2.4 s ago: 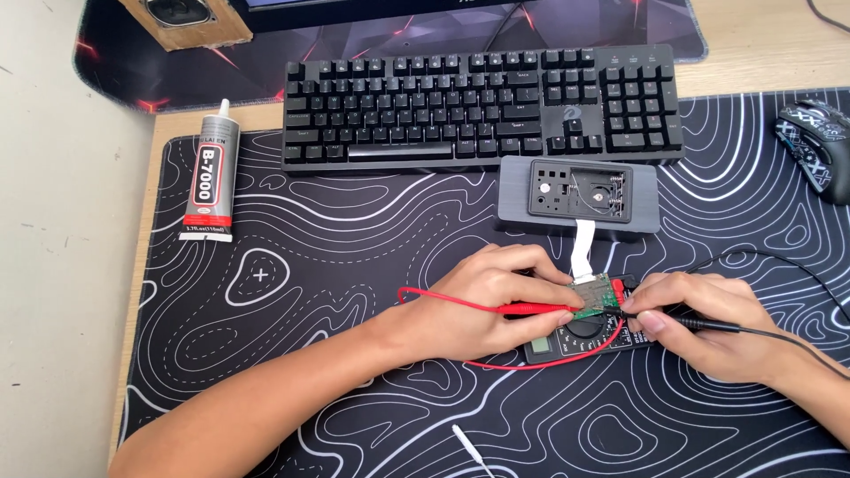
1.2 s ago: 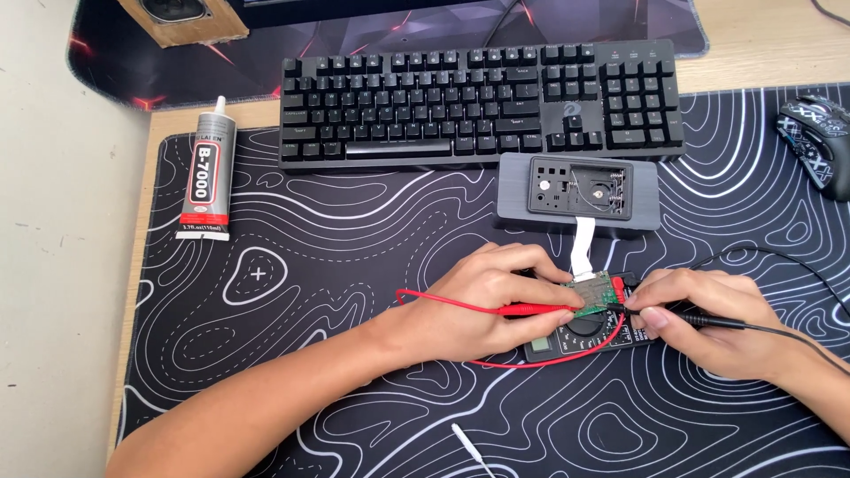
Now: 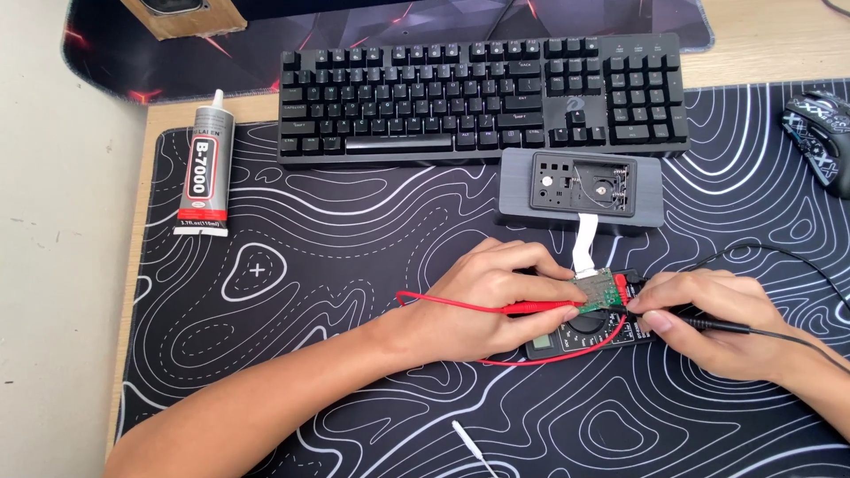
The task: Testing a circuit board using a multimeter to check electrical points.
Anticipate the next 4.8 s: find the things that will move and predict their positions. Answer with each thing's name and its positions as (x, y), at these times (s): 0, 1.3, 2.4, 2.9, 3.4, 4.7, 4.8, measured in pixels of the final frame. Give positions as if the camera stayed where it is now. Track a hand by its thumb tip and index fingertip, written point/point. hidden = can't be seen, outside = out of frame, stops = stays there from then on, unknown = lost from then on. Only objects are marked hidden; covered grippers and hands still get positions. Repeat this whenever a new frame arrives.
black multimeter probe: (684, 320) (678, 309) (665, 308) (674, 314) (672, 310) (671, 313) (661, 324)
right hand: (652, 315)/(635, 307) (642, 307)/(629, 291) (632, 314)/(622, 304) (636, 311)/(621, 303) (634, 307)/(624, 298) (628, 310)/(621, 303) (622, 323)/(614, 314)

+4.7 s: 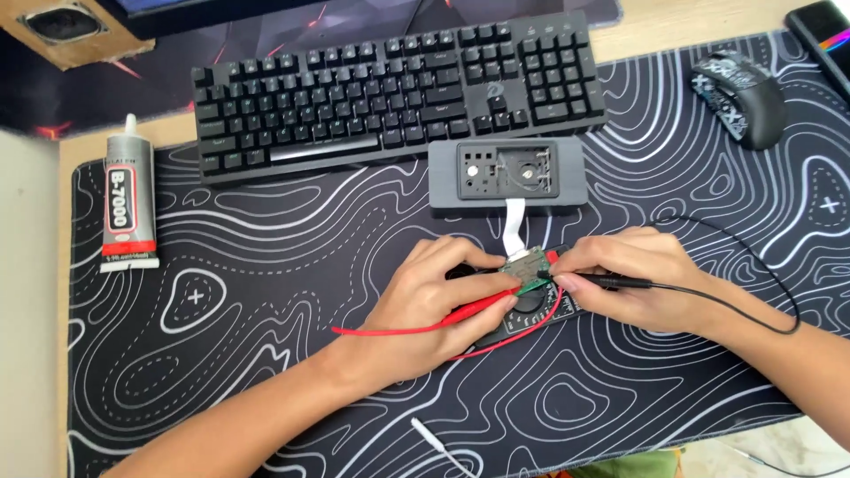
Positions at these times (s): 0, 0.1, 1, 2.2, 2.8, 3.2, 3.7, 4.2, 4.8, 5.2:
red multimeter probe: (478, 307) (479, 306) (466, 305) (496, 302) (529, 310) (492, 284) (500, 298) (569, 342) (514, 322) (520, 323)
black multimeter probe: (599, 280) (591, 292) (596, 274) (591, 283) (610, 272) (610, 268) (614, 282) (629, 289) (634, 289) (638, 284)
left hand: (510, 304)/(522, 281) (510, 304)/(520, 281) (508, 299)/(520, 281) (536, 304)/(547, 279) (542, 312)/(562, 318) (536, 296)/(544, 277) (543, 313)/(558, 292) (564, 373)/(579, 347) (543, 321)/(548, 326) (543, 336)/(561, 324)
right hand: (561, 283)/(554, 277) (557, 297)/(549, 288) (558, 271)/(550, 270) (553, 294)/(550, 276) (564, 288)/(565, 315) (566, 282)/(559, 292) (575, 297)/(566, 314) (585, 318)/(588, 345) (607, 297)/(594, 286) (597, 292)/(600, 314)

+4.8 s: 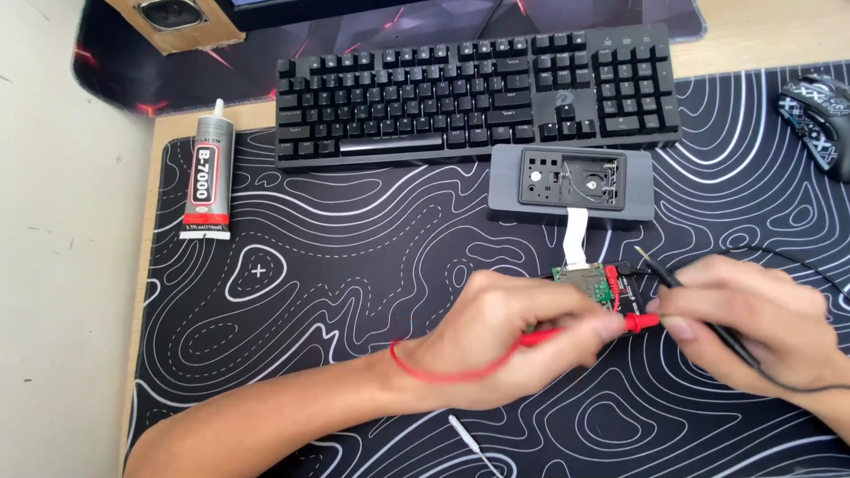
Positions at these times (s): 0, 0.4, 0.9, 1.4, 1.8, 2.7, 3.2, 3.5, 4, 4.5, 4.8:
red multimeter probe: (578, 332) (586, 333) (584, 288) (611, 306) (573, 296) (572, 287) (575, 292) (573, 292) (573, 295) (575, 293) (573, 286)
black multimeter probe: (704, 315) (708, 310) (708, 315) (719, 287) (698, 297) (686, 308) (689, 300) (685, 294) (680, 302) (702, 296) (686, 295)
left hand: (611, 334)/(614, 340) (609, 349)/(631, 339) (591, 287)/(599, 285) (586, 331)/(607, 321) (606, 322)/(606, 290) (595, 308)/(605, 288) (598, 314)/(607, 289) (592, 312)/(604, 289) (593, 314)/(604, 292) (592, 312)/(608, 290) (596, 305)/(605, 283)
right hand: (672, 320)/(658, 308) (661, 313)/(660, 337) (667, 320)/(659, 302) (648, 290)/(649, 318) (648, 292)/(631, 321) (642, 305)/(616, 298) (648, 307)/(642, 295) (645, 304)/(635, 297) (644, 310)/(630, 300) (645, 291)/(644, 326) (647, 298)/(634, 301)

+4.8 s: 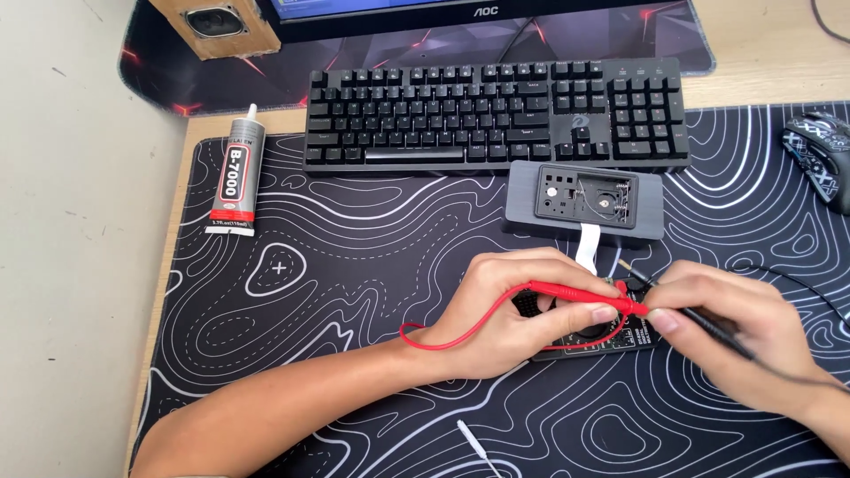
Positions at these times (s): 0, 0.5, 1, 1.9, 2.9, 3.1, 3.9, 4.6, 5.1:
red multimeter probe: (588, 297) (567, 267) (569, 267) (563, 291) (560, 293) (554, 288) (553, 308) (551, 304) (544, 306)
black multimeter probe: (693, 315) (704, 297) (712, 306) (709, 232) (682, 294) (678, 298) (669, 293) (672, 304) (678, 316)
left hand: (611, 316)/(619, 296) (590, 280)/(596, 267) (569, 263)/(587, 273) (582, 297)/(587, 292) (580, 300)/(582, 294) (579, 296)/(574, 292) (580, 309)/(586, 299) (581, 309)/(589, 296) (576, 305)/(582, 297)
right hand: (656, 316)/(643, 318) (669, 290)/(653, 293) (663, 309)/(658, 296) (669, 218)/(662, 225) (632, 305)/(630, 293) (635, 305)/(629, 293) (632, 299)/(624, 291) (631, 306)/(625, 298) (625, 316)/(619, 295)

